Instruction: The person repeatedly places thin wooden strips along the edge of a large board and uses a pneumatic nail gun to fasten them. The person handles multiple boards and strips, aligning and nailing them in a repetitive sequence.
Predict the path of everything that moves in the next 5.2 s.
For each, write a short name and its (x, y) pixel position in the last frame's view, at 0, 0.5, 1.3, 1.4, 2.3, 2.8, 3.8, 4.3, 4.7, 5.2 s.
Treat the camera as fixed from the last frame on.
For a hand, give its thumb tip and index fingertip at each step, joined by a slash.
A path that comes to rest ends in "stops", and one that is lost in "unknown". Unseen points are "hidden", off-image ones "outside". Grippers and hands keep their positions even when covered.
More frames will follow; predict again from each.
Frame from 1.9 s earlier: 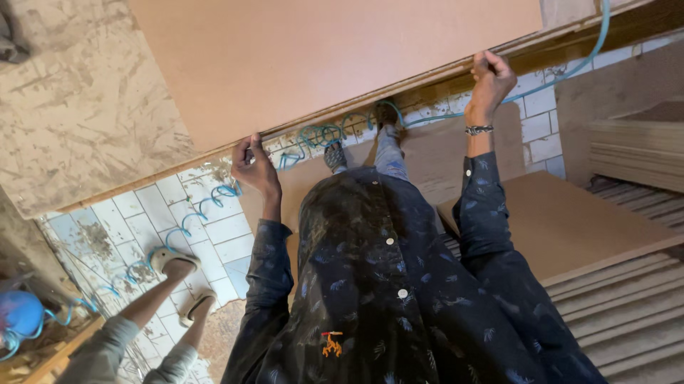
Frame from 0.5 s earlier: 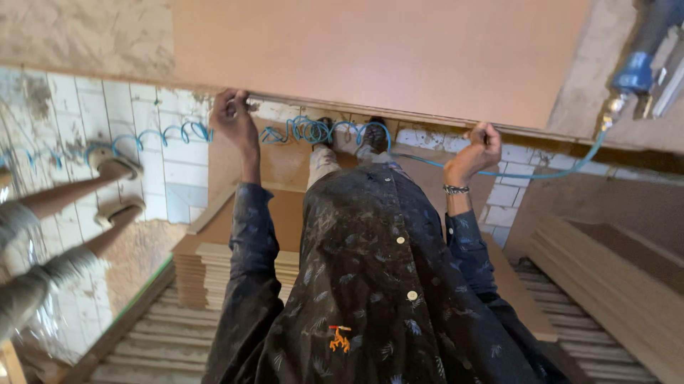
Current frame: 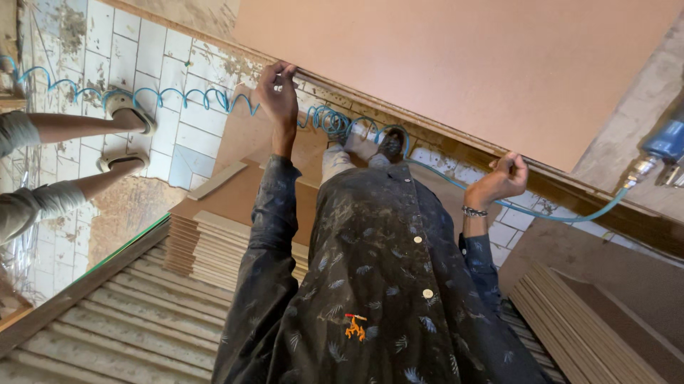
blue pneumatic nail gun: (668, 139) (668, 139) (668, 139) (668, 139) (668, 139) (668, 139) outside (476, 86) (401, 57) (387, 61)
left hand: (292, 59)/(290, 61) (289, 65)/(292, 64) (292, 67)/(280, 53) (287, 59)/(285, 52) (282, 60)/(278, 60) (271, 56)/(270, 58) (335, 80)/(344, 54) (337, 74)/(349, 53) (333, 75)/(342, 54) (356, 104)/(366, 70)
right hand: (514, 153)/(509, 155) (516, 155)/(512, 159) (512, 142)/(514, 146) (515, 142)/(516, 145) (513, 138)/(515, 140) (514, 139)/(513, 138) (674, 63)/outside (497, 113)/(497, 132) (437, 74)/(445, 114) (422, 70)/(431, 104)

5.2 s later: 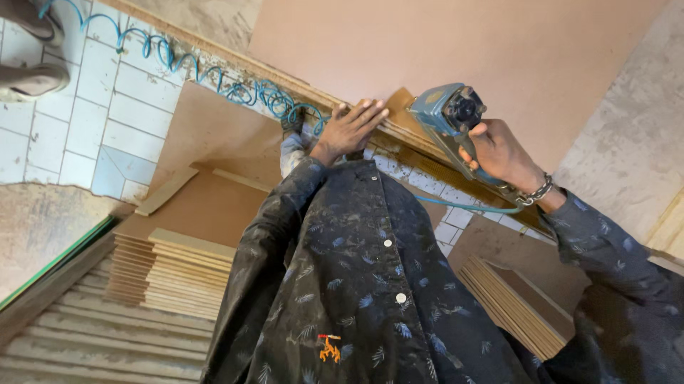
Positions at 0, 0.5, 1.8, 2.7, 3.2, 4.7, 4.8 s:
large brown square board: (449, 59) (449, 59) outside (469, 59) outside (480, 48) (476, 46)
blue pneumatic nail gun: (451, 119) (476, 134) outside stops
left hand: (373, 132)/(392, 106) (361, 126)/(382, 104) outside (454, 229)/(448, 229) (365, 86)/(345, 39) (271, 72)/(274, 43) (270, 71)/(271, 41)
right hand: (466, 125)/(465, 151) (481, 139)/(469, 154) (532, 162)/(520, 164) (599, 107)/(607, 93) (569, 86)/(585, 100) (502, 183)/(524, 161) (500, 183)/(520, 164)

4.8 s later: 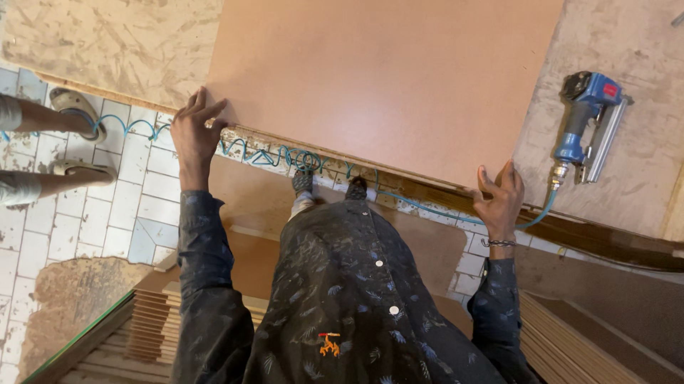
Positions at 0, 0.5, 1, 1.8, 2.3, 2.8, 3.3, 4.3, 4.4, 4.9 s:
large brown square board: (376, 69) (377, 79) (345, 33) (345, 33) (345, 33) (345, 33) (294, 80) (293, 62) stops
thin pale wooden strip: hidden hidden hidden (660, 112) (281, 118) (305, 161) (332, 199) (309, 157) stops
left hand: (229, 124)/(224, 101) (219, 126)/(222, 104) (191, 130)/(188, 109) (237, 113)/(236, 109) (301, 144)/(300, 104) (278, 156)/(280, 155) (230, 134)/(245, 117) (195, 124)/(227, 113) stops
right hand: (468, 191)/(480, 169) (457, 190)/(471, 172) (646, 187)/outside (610, 178)/(637, 188) (344, 152)/(351, 126) (308, 189)/(313, 178) (337, 208)/(333, 210) (378, 184)/(389, 185) (386, 183)/(391, 182) (391, 171)/(394, 173)

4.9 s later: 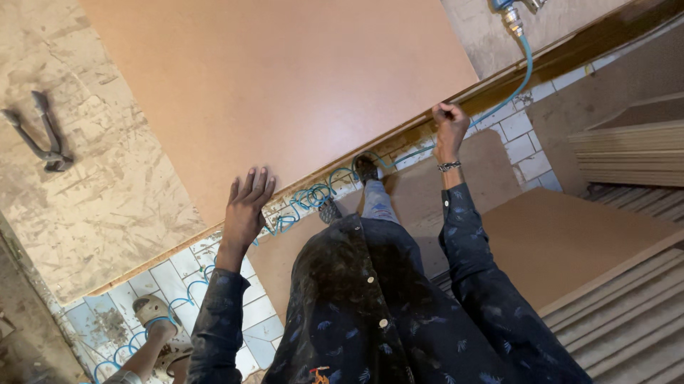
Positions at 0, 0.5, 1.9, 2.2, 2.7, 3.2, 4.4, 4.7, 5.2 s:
large brown square board: (278, 77) (278, 77) (278, 77) (278, 77) (278, 77) (278, 77) (264, 36) (258, 31) (275, 80)
blue pneumatic nail gun: (508, 6) (508, 6) outside outside (341, 129) (321, 128) outside outside outside
left hand: (255, 205)/(273, 176) (253, 208)/(275, 177) (290, 177)/(276, 162) (293, 171)/(281, 160) (289, 167)/(278, 158) (299, 162)/(284, 152) (207, 176)/(181, 183) (212, 192)/(218, 205) (373, 234)/(376, 259)
right hand: (433, 100)/(436, 99) (429, 101)/(432, 98) outside outside (372, 116)/(393, 126) (358, 110)/(385, 129) (439, 7)/(460, 0) (380, 126)/(356, 142) (405, 50)/(389, 46)

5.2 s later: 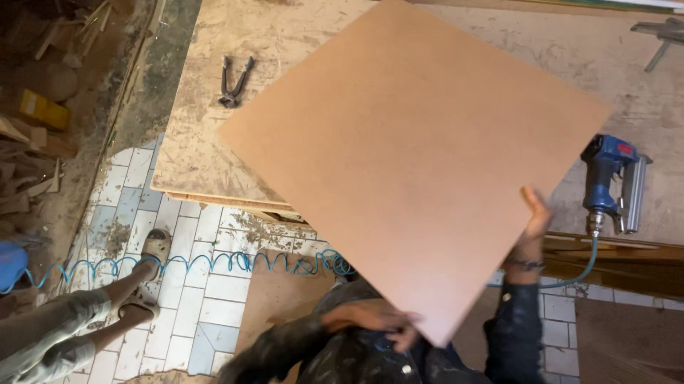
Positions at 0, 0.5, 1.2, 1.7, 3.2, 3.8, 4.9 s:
large brown square board: (415, 147) (441, 132) (422, 112) (424, 130) (425, 144) (437, 120) (437, 120)
left hand: (415, 316)/(400, 342) (362, 254)/(370, 238) (305, 216)/(288, 187) (312, 208)/(296, 181) (310, 205)/(300, 183) (317, 218)/(310, 192) (384, 210)/(379, 191)
right hand: (529, 188)/(515, 178) (572, 100)/(578, 107) (532, 173)/(548, 177) (537, 163)/(561, 169) (551, 167)/(573, 174) (657, 176)/outside outside

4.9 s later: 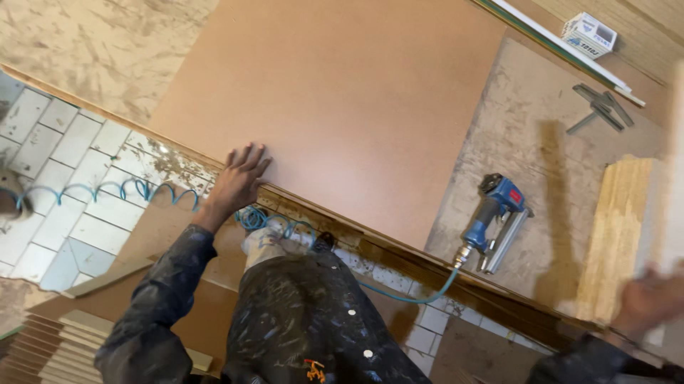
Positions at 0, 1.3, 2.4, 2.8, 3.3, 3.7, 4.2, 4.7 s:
large brown square board: (331, 96) (331, 96) (313, 133) (306, 120) (302, 130) stops
thin pale wooden strip: (673, 181) (301, 247) (310, 219) (303, 216) stops
left hand: (267, 180)/(270, 159) (255, 220)/(268, 207) (199, 172)/(231, 163) (202, 172)/(224, 163) (208, 172)/(222, 166) (201, 171)/(220, 166) stops
right hand: (609, 258)/(645, 251) (320, 253)/(321, 251) (351, 244)/(360, 246) (387, 249)/(390, 251) (393, 246)/(395, 247) (391, 247)/(394, 247) (391, 243)/(392, 244) (391, 240)/(392, 244)

